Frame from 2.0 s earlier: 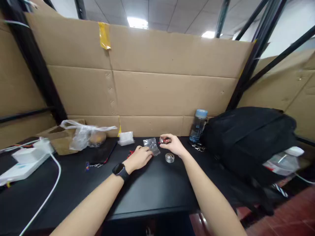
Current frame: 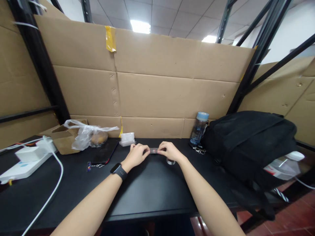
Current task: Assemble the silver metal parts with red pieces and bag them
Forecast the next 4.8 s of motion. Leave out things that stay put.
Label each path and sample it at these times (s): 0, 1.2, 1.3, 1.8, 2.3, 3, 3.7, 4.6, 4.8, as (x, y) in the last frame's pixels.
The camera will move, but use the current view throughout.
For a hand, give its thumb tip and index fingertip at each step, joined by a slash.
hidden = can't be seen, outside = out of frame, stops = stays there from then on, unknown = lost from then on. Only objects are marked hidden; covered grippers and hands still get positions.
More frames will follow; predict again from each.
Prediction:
small clear plastic bag: (154, 151) (153, 154) (154, 154) (155, 144) (155, 141) stops
assembled silver and red part: (156, 151) (155, 154) (155, 154) (157, 145) (156, 141) stops
silver metal disc: (171, 161) (171, 161) (171, 161) (171, 161) (171, 161) (170, 158) (169, 156) (154, 147) (153, 148)
small red piece: hidden hidden hidden hidden hidden (140, 144) (149, 149) (153, 149) (152, 149)
left hand: (150, 151)/(150, 153) (149, 150)/(150, 153) (149, 151)/(151, 152) (133, 142)/(138, 142) (130, 151)/(135, 152) (138, 145)/(141, 143) (150, 148)/(150, 150) (153, 149)/(154, 151) (152, 150)/(154, 152)
right hand: (158, 152)/(157, 153) (156, 155)/(155, 150) (157, 154)/(155, 151) (160, 144)/(160, 140) (164, 146)/(163, 144) (172, 164)/(169, 157) (171, 163)/(167, 153) (154, 155)/(155, 147) (154, 152)/(154, 148)

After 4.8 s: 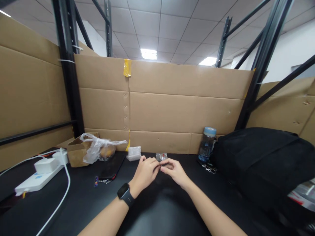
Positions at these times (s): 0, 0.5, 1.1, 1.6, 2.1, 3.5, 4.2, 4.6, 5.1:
silver metal disc: (161, 165) (162, 164) (161, 165) (162, 164) (166, 171) (165, 175) stops
silver metal disc: hidden hidden hidden hidden hidden (178, 175) (162, 165) stops
small red piece: (159, 166) (161, 164) (160, 164) (159, 168) (165, 168) (165, 171) hidden hidden hidden
small red piece: hidden hidden hidden hidden hidden (153, 167) (159, 164) stops
left hand: (159, 166)/(161, 169) (160, 166)/(161, 169) (160, 166)/(161, 168) (158, 163)/(161, 161) (158, 172)/(161, 169) (153, 165)/(154, 166) (160, 165)/(160, 165) stops
right hand: (162, 169)/(161, 164) (162, 173)/(162, 164) (164, 168)/(163, 167) (164, 168)/(164, 169) (165, 166)/(165, 168) (179, 182)/(173, 171) (160, 172)/(162, 161) (160, 172)/(163, 165) (165, 160)/(163, 167)

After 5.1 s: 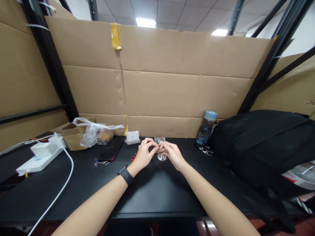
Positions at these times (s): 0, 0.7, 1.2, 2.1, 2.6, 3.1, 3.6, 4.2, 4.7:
silver metal disc: (160, 148) (157, 151) (154, 155) stops
small red piece: (158, 149) (156, 152) (155, 153) (154, 156) stops
small clear plastic bag: hidden hidden hidden hidden (144, 134) (156, 147) (153, 145) stops
small clear plastic bag: hidden hidden hidden hidden (139, 134) (128, 152) (131, 151) (129, 149) (134, 136)
left hand: (158, 147)/(158, 148) (158, 152)/(160, 148) (156, 153)/(157, 154) (130, 138)/(131, 138) (141, 136)/(142, 137) (150, 147)/(151, 144) (125, 156)/(133, 146) (124, 150)/(126, 150) (129, 133)/(133, 131)
right hand: (163, 144)/(160, 150) (160, 151)/(160, 153) (161, 154)/(161, 151) (166, 155)/(166, 155) (166, 156)/(165, 154) (166, 156)/(164, 157) stops

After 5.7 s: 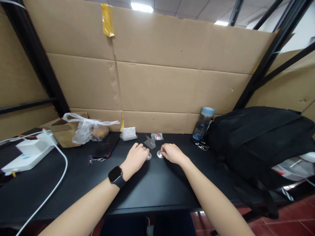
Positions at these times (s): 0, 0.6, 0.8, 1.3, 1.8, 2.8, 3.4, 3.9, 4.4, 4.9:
silver metal disc: (160, 154) (155, 146) (156, 143) (155, 148) (162, 146) (165, 147) (162, 152) (161, 152) (158, 148) (157, 149)
silver metal disc: (148, 156) (153, 146) (154, 143) (154, 148) (161, 146) (163, 146) (161, 152) (159, 152) (157, 148) (155, 149)
small clear plastic bag: (150, 142) (150, 142) (150, 142) (150, 142) (150, 142) (155, 149) (154, 149) (152, 149) (152, 149) (155, 152)
left hand: (147, 153)/(146, 157) (149, 144)/(150, 146) (151, 146)/(152, 148) (152, 146)/(154, 148) (145, 149)/(148, 147) (153, 161)/(156, 159) (152, 165)/(157, 160) (151, 166)/(157, 161) (149, 166)/(157, 162) (149, 154)/(154, 148)
right hand: (163, 153)/(163, 154) (157, 146)/(158, 148) (156, 144)/(157, 145) (156, 148)/(153, 141) (161, 153)/(158, 143) (161, 154)/(159, 144) (159, 160)/(161, 155) (157, 161)/(158, 155) (155, 152)/(157, 148) (161, 149)/(158, 147)

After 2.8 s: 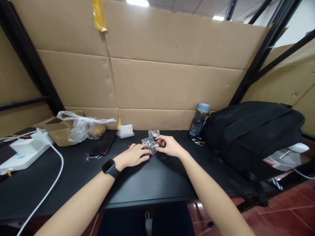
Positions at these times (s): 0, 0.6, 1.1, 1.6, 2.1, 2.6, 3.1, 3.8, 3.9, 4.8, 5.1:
silver metal disc: (161, 143) (159, 148) (157, 148) (154, 144) (153, 145) (151, 145) (150, 147) (148, 133) stops
silver metal disc: (159, 142) (157, 148) (156, 148) (153, 144) (152, 145) (149, 145) (149, 147) (147, 133) stops
small clear plastic bag: (150, 144) (149, 145) (147, 145) (148, 145) (151, 147) (149, 145) (149, 147) (147, 133) stops
left hand: (149, 157)/(153, 155) (148, 160)/(154, 156) (147, 162)/(153, 157) (146, 162)/(153, 157) (145, 151)/(150, 144) (143, 146)/(145, 140) (148, 150)/(148, 148) (144, 132)/(144, 133) (144, 132)/(144, 133) (132, 147)/(133, 146) (130, 147)/(130, 148)
right hand: (157, 150)/(155, 141) (156, 156)/(157, 151) (153, 157)/(154, 151) (152, 148)/(153, 144) (157, 145)/(154, 143) (154, 145)/(153, 140) (154, 149)/(152, 147) (165, 139)/(163, 137) (165, 139)/(163, 138) (169, 156)/(165, 147) (170, 156)/(165, 146)

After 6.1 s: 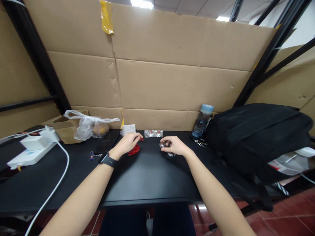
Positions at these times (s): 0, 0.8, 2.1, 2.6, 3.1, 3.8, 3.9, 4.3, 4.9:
silver metal disc: (164, 144) (159, 142) (155, 141) (153, 141) (154, 146) (154, 152) stops
small red piece: (142, 139) (148, 144) (152, 140) (153, 142) (154, 145) (155, 150) stops
silver metal disc: (171, 153) (171, 153) (171, 153) (171, 153) (171, 153) (171, 153) (170, 151) (170, 150) (163, 139)
small red piece: hidden hidden hidden hidden hidden hidden hidden (140, 139) (151, 142)
left hand: (141, 137)/(143, 139) (149, 142)/(148, 145) (152, 142)/(153, 143) (152, 141)/(151, 143) (154, 147)/(155, 146) (135, 143)/(137, 144) (135, 143)/(136, 144) (140, 140)/(139, 140) (151, 142)/(151, 142)
right hand: (162, 150)/(160, 144) (156, 149)/(155, 139) (153, 149)/(155, 138) (155, 143)/(153, 142) (155, 147)/(155, 147) (163, 155)/(160, 147) (169, 158)/(164, 147) (172, 157)/(167, 148) (162, 146)/(162, 137)

